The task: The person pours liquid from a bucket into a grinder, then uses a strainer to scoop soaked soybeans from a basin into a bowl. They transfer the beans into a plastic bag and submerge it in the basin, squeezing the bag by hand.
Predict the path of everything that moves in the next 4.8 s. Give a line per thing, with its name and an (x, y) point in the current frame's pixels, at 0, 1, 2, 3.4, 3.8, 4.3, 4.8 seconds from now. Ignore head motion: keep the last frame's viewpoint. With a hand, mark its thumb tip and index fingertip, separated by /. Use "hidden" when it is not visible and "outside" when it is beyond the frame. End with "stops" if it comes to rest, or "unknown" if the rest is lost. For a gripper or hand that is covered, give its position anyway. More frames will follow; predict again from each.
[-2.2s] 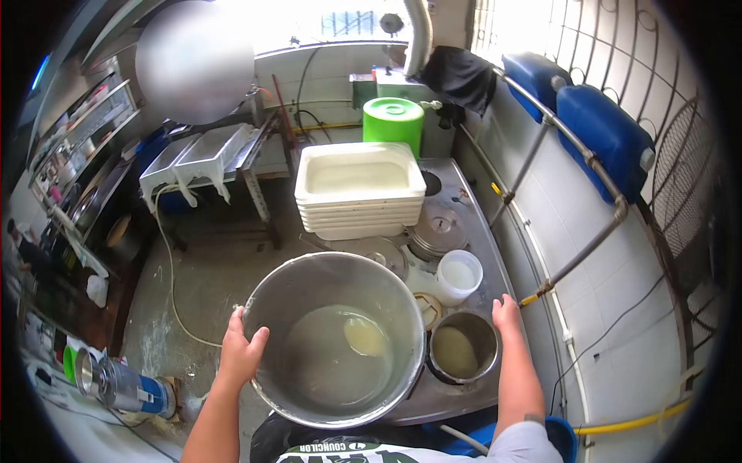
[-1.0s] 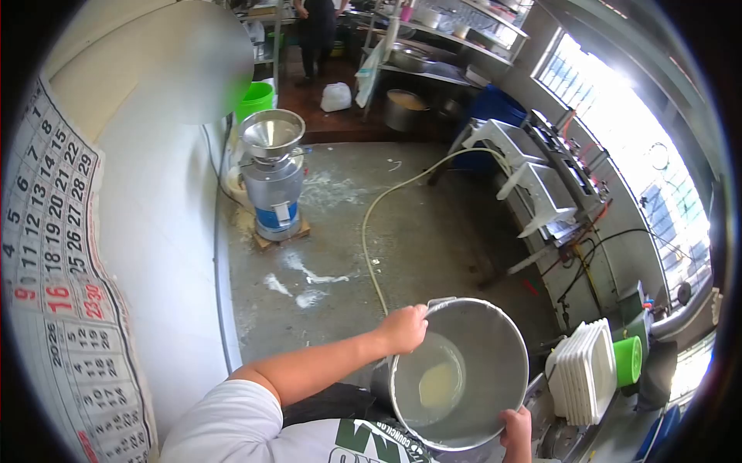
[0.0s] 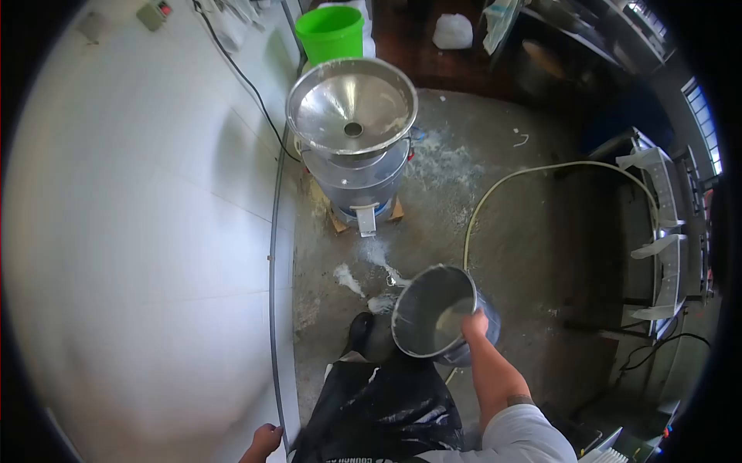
large metal pot: (443, 314) (388, 269) (388, 269) (388, 269) (388, 269) hidden hidden
left hand: (280, 425)/(277, 431) (308, 371)/(301, 372) (367, 394)/(361, 394) (440, 411)/(435, 403) outside outside outside
right hand: (468, 314)/(476, 308) (479, 391)/(483, 382) outside outside outside outside outside

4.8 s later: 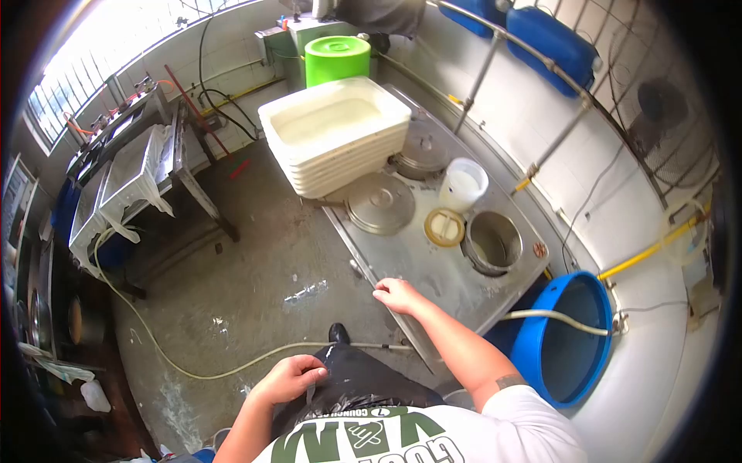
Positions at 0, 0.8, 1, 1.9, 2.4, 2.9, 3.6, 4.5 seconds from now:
round metal lid with long handle: (380, 204) (387, 218) (387, 228) (388, 214) (391, 204) stops
small yellow lid: (444, 227) (444, 227) (444, 227) (444, 227) (445, 227) (439, 244) (488, 195) (462, 169)
left hand: (324, 371)/(323, 370) (295, 290)/(296, 292) (308, 293)/(308, 297) (332, 306)/(328, 307) (333, 315)/(326, 314) (333, 321)/(326, 320) (332, 317)/(325, 316) (311, 351)/(306, 350)
right hand: (374, 291)/(377, 285) (349, 246)/(357, 246) (390, 268)/(388, 246) (395, 244)/(400, 229) (435, 237)/(440, 230) (438, 263)/(440, 254) (491, 196)/(490, 193) (460, 171)/(465, 162)

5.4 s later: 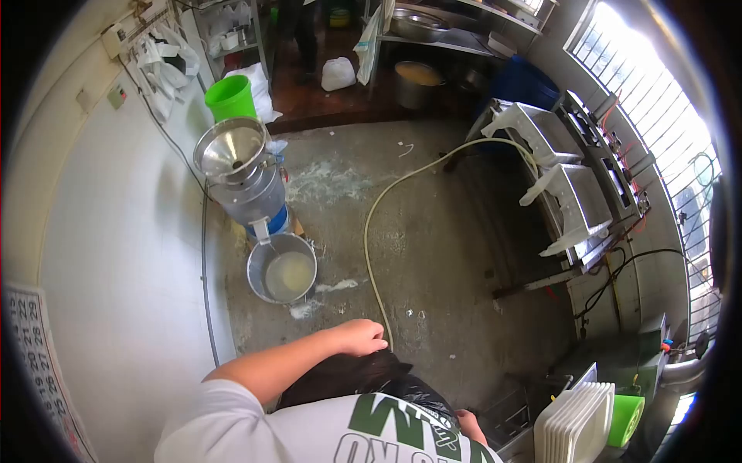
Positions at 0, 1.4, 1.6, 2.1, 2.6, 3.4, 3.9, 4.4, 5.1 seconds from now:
open green bucket: (231, 101) (231, 101) (231, 101) (231, 101) (231, 101) (226, 92) (242, 98) (279, 150) (278, 158)
cream plastic stool: hidden (246, 138) (246, 138) (246, 138) (246, 138) (246, 138) (246, 138) (246, 138) (233, 124)
left hand: (385, 344)/(376, 340) (279, 93)/(273, 92) (265, 85)/(259, 84) (253, 115)/(248, 116) (246, 122)/(240, 128) (244, 124)/(239, 128) (243, 124)/(239, 129) (243, 124)/(243, 132) (244, 126)/(246, 135)
right hand: (450, 413)/(454, 412) (309, 80)/(303, 83) (284, 70)/(281, 74) (253, 78)/(246, 83) (272, 111)/(271, 115) (241, 84)/(248, 89) (258, 84)/(255, 86) (278, 141)/(272, 146) (227, 136)/(221, 132)

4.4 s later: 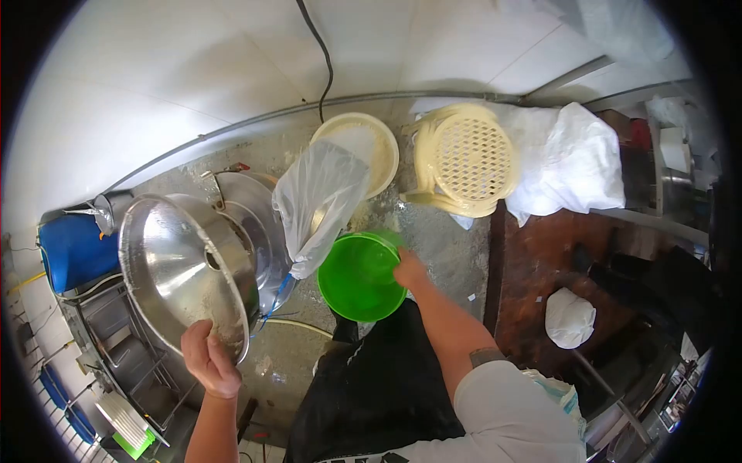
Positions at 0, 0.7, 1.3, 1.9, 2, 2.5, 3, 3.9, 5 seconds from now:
open green bucket: (362, 277) (354, 267) (354, 267) (354, 267) (354, 267) (354, 267) (354, 267) (388, 191) (379, 174)
cream plastic stool: (467, 160) (458, 155) (465, 159) (479, 204) (480, 239) (469, 263) (469, 263) (469, 263) (462, 274)
cream bucket of soy pulp: (358, 154) (358, 154) (358, 154) (358, 154) (358, 154) (358, 154) (399, 160) (459, 135) (459, 135)
left hand: (213, 336)/(209, 323) (213, 334)/(214, 323) (216, 333)/(220, 317) (216, 333)/(222, 327) (216, 333)/(222, 328) (218, 332)/(221, 326) (218, 352)/(202, 329) (217, 335)/(220, 328) (216, 335)/(225, 332)
right hand: (400, 264)/(401, 246) (415, 152)/(425, 134) (408, 166)/(409, 177) (490, 241)/(487, 238) (487, 276)/(484, 274) (417, 185)/(430, 176) (422, 201)/(430, 192) (417, 202)/(423, 193) (478, 291)/(490, 311)

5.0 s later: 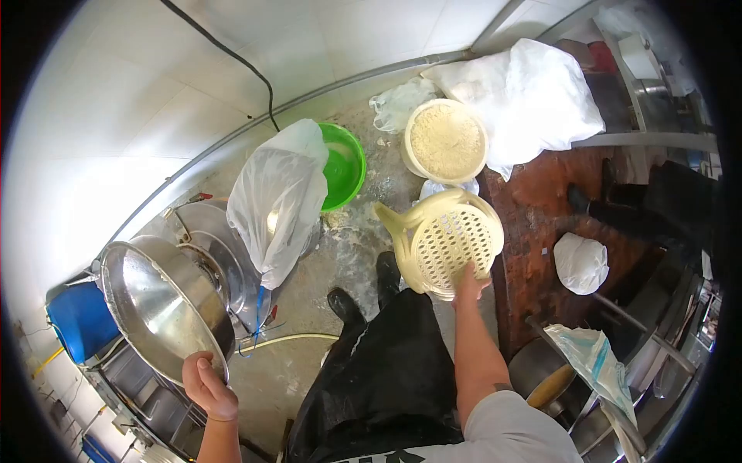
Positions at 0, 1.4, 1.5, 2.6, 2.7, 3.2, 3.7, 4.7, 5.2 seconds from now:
cream plastic stool: (450, 244) (436, 189) stops
left hand: (199, 359)/(209, 355) (200, 363)/(211, 362) (199, 368)/(210, 366) (269, 460)/(254, 450) (244, 419)/(239, 407) (166, 305)/(173, 300) (169, 293)/(175, 285) (260, 414)/(255, 416) outside/(495, 462)
right hand: (471, 258)/(490, 276) (441, 328)/(450, 326) (448, 365)/(455, 363) (419, 414)/(420, 407) (375, 409)/(377, 398) (222, 236)/(220, 233) (229, 241)/(227, 241) (415, 438)/(414, 435) outside

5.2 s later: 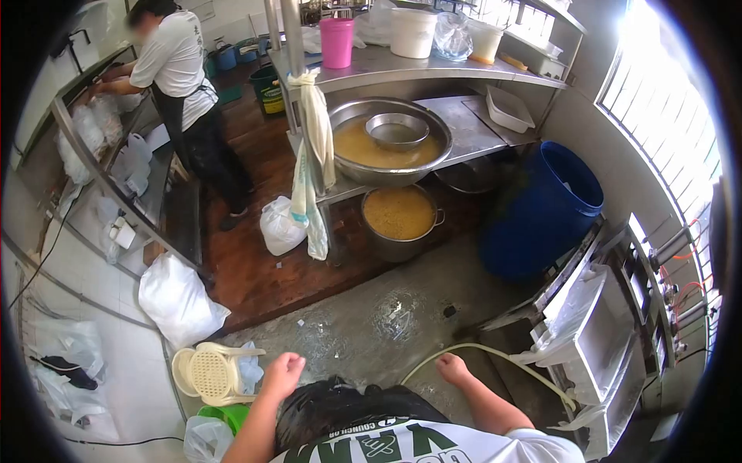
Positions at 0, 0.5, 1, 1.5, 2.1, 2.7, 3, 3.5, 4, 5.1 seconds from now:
metal strainer bowl: (397, 131) (397, 131) (397, 131) (403, 124) (411, 120) (407, 118) (385, 130) (383, 130) (390, 135) (193, 450)
left hand: (302, 359)/(296, 358) (357, 209)/(351, 205) (370, 155)/(362, 161) (367, 153)/(360, 158) (373, 165)/(355, 154) (385, 165)/(369, 170) (384, 153)/(371, 152) (378, 142)/(370, 135) (338, 203)/(334, 206) outside
right hand: (437, 359)/(439, 360) (424, 219)/(428, 215) (399, 136)/(399, 148) (421, 123)/(426, 110) (413, 117)/(413, 114) (422, 131)/(419, 113) (411, 143)/(408, 129) (399, 152)/(393, 156) (420, 148)/(411, 146) (207, 425)/(200, 421)

